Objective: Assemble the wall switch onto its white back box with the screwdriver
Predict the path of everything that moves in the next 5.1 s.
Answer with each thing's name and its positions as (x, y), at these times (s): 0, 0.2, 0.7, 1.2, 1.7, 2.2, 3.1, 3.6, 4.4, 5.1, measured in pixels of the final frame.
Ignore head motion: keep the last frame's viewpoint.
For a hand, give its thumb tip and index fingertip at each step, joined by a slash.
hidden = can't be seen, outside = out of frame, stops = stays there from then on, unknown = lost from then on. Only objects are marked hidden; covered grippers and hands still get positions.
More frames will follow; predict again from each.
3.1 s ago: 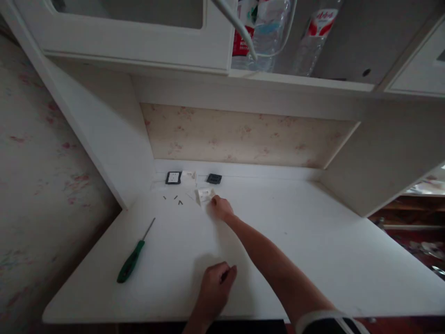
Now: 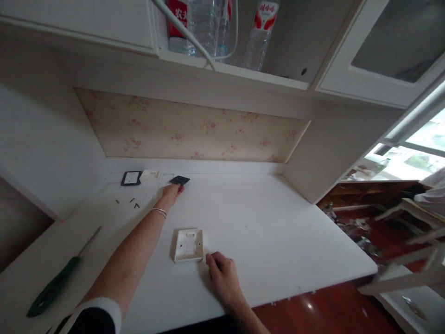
dark gray switch module: hidden (179, 184) (190, 244) (192, 244) (188, 277) (182, 250) (189, 244) stops
right hand: (208, 255)/(208, 271) (208, 256)/(208, 271) (207, 245)/(202, 240) (206, 246)/(200, 247) (191, 254)/(198, 265) (201, 247)/(194, 245) (195, 262)/(195, 248) (196, 261)/(195, 246) (198, 260)/(200, 237) (200, 259)/(199, 237)

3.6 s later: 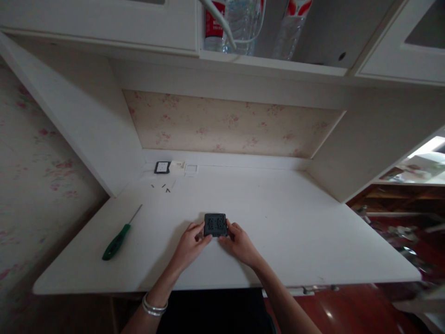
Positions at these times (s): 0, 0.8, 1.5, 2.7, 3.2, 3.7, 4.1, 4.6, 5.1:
small dark screw: (167, 190) (167, 190) (167, 190) (167, 190) (167, 190) (167, 190) (168, 189) (180, 194) (210, 218)
left hand: (210, 235)/(210, 222) (206, 235)/(208, 225) (207, 237)/(208, 225) (207, 235)/(208, 224) (206, 239)/(207, 222) (168, 194)/(168, 194) (167, 189)/(168, 190) (177, 197)/(180, 195) (208, 219)/(211, 217)
right hand: (221, 239)/(220, 227) (223, 239)/(224, 220) (225, 238)/(224, 220) (225, 237)/(225, 220) (224, 239)/(230, 218) (231, 237)/(234, 217) (231, 238)/(234, 216) (232, 236)/(234, 217) (233, 233)/(233, 218)

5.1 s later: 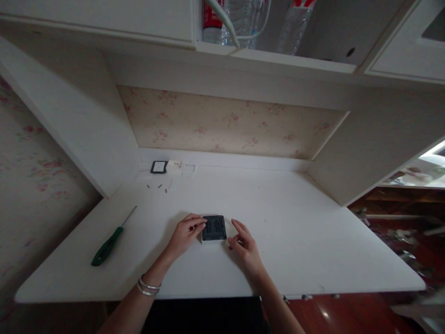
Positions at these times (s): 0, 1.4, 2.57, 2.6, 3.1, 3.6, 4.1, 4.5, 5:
right hand: (230, 239)/(230, 222) (232, 238)/(230, 224) (226, 241)/(222, 228) stops

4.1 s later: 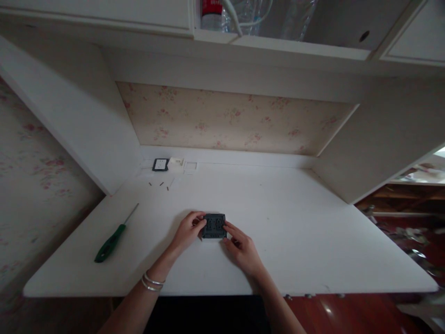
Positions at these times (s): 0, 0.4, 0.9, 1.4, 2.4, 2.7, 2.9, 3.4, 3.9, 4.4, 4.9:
left hand: (205, 220)/(207, 215) (205, 221)/(208, 215) (205, 221)/(211, 216) (203, 227)/(205, 213) (206, 242)/(208, 212) stops
right hand: (227, 240)/(222, 227) (226, 240)/(222, 226) (226, 240)/(222, 227) (226, 238)/(225, 224) (209, 239)/(203, 229) (208, 236)/(203, 230) (208, 236)/(202, 231) (217, 242)/(208, 215) (213, 241)/(205, 225) (211, 240)/(203, 230) (215, 243)/(204, 219)

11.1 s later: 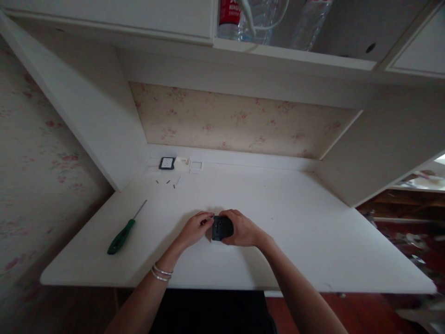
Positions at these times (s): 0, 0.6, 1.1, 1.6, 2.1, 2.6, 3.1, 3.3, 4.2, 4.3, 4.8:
small dark screw: (174, 186) (174, 186) (174, 186) (174, 186) (176, 185) (214, 222) (246, 226) (240, 221) (232, 225) stops
left hand: (213, 220)/(216, 216) (215, 226)/(217, 217) (216, 225)/(216, 216) (194, 200)/(194, 198) (176, 188)/(176, 189) (213, 219)/(210, 215) (224, 234)/(221, 217) (222, 245)/(223, 213) stops
right hand: (226, 241)/(218, 218) (226, 240)/(219, 219) (226, 242)/(221, 216) (256, 237)/(256, 230) (261, 237)/(257, 237) (235, 242)/(232, 232) (248, 231)/(244, 227) (244, 224)/(240, 222) (240, 230)/(231, 232) (239, 229)/(232, 232) (239, 228)/(235, 233)

